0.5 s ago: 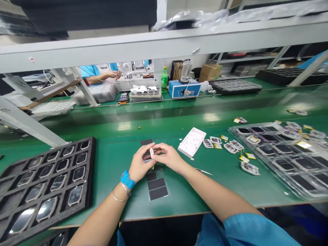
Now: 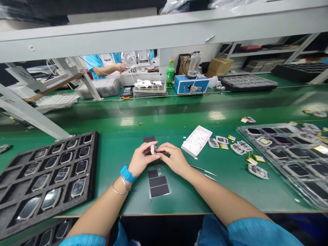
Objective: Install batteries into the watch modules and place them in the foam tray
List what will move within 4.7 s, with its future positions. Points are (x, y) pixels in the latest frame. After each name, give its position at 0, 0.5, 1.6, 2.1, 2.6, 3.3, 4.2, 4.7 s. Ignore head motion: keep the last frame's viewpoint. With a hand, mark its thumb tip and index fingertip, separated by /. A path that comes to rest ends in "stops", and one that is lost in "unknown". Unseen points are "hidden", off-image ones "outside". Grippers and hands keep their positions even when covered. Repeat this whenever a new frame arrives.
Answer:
silver watch module with battery: (153, 150) (154, 150) (155, 151) (155, 150) (149, 145) (159, 156) (147, 147) (147, 147)
left hand: (161, 157)/(158, 143) (162, 157)/(158, 144) (159, 157)/(156, 144) (160, 156)/(156, 143) (151, 147)/(148, 138) (161, 155)/(160, 149) (149, 144)/(147, 142) (149, 144)/(147, 142)
right hand: (157, 153)/(154, 153) (159, 155)/(155, 156) (162, 150)/(159, 150) (161, 151)/(158, 153) (155, 160)/(155, 150) (162, 149)/(159, 144) (157, 150)/(155, 151) (155, 151)/(156, 153)

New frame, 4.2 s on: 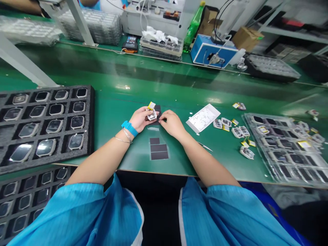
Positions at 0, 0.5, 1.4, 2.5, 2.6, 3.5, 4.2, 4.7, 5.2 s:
silver watch module with battery: (152, 115) (152, 115) (157, 122) (158, 123) (158, 123) (160, 116) outside hidden hidden
purple watch module with battery: (241, 106) (241, 106) (241, 106) (241, 106) (241, 106) (241, 106) (241, 106) (241, 106) (222, 110)
left hand: (155, 111)/(153, 109) (155, 112)/(153, 109) (161, 120)/(161, 117) (160, 120)/(162, 116) (158, 119)/(163, 115) (166, 117)/(164, 111) (16, 127)/outside unknown
right hand: (160, 120)/(158, 121) (161, 119)/(161, 121) (159, 122)/(163, 117) (161, 117)/(158, 117) (161, 118)/(158, 119) (158, 121)/(159, 110) (161, 118)/(160, 113) (179, 103)/(175, 96) (215, 103)/(215, 102)

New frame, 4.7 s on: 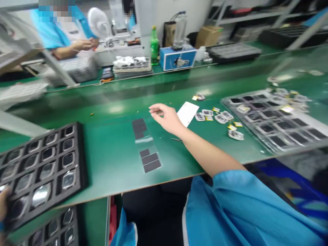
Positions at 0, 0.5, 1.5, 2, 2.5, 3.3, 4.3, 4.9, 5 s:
purple watch module with battery: (200, 98) (182, 110) (147, 134) (143, 130) (143, 131) (145, 130) (146, 133) (144, 132) (142, 132)
right hand: (153, 114)/(148, 109) (193, 101)/(192, 100) (146, 135)/(145, 128) (150, 132)/(149, 132) (149, 134)/(147, 136) (151, 134)/(150, 137) (152, 131)/(152, 132) (147, 136)/(150, 130) (147, 142)/(150, 134)

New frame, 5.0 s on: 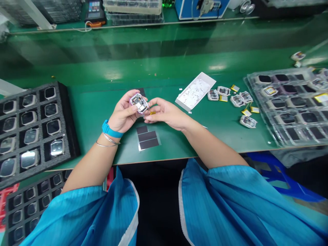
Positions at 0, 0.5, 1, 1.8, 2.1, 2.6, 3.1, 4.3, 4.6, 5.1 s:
purple watch module with battery: (139, 104) (140, 103) (149, 111) (127, 100) (131, 101) (131, 103) (132, 103) (135, 106) (139, 111) (140, 112)
left hand: (142, 105)/(138, 93) (142, 105)/(139, 95) (150, 111)/(150, 104) (129, 96)/(128, 95) (131, 98)/(130, 97) (132, 98)/(130, 97) (133, 99)/(131, 97) (136, 101)/(136, 98) (143, 106)/(143, 103) (145, 106)/(143, 104)
right hand: (145, 117)/(149, 108) (151, 102)/(152, 95) (150, 104)/(145, 97) (144, 104)/(143, 106) (143, 107)/(140, 108) (141, 106)/(142, 109) (143, 104)/(144, 105) (144, 104)/(146, 107) (141, 110)/(147, 107) (140, 110)/(147, 105)

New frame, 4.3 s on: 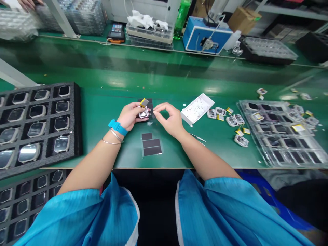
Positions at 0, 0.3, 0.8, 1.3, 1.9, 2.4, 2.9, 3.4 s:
purple watch module with battery: (144, 113) (147, 118) (148, 119) (148, 119) (151, 117) (150, 117) (149, 112) (153, 112)
left hand: (146, 109)/(146, 107) (152, 114)/(152, 112) (154, 114)/(152, 112) (153, 114)/(151, 111) (155, 120)/(154, 112) (150, 114)/(154, 110) (154, 113)/(154, 107) (156, 112)/(156, 108)
right hand: (155, 112)/(156, 115) (151, 117)/(156, 116) (149, 117)/(156, 114) (151, 118)/(152, 117) (155, 110)/(156, 111) (153, 114)/(150, 117) (151, 117)/(151, 108) (149, 118)/(152, 106)

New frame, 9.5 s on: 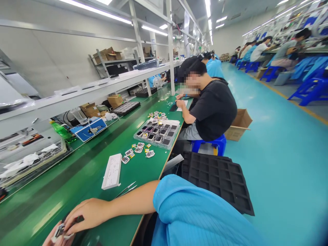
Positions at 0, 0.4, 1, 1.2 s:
silver watch module with battery: (59, 232) (62, 234) (63, 232) (55, 237)
right hand: (66, 240)/(66, 232) (70, 236)/(71, 232) (81, 210)/(78, 215) (108, 169)/(108, 171)

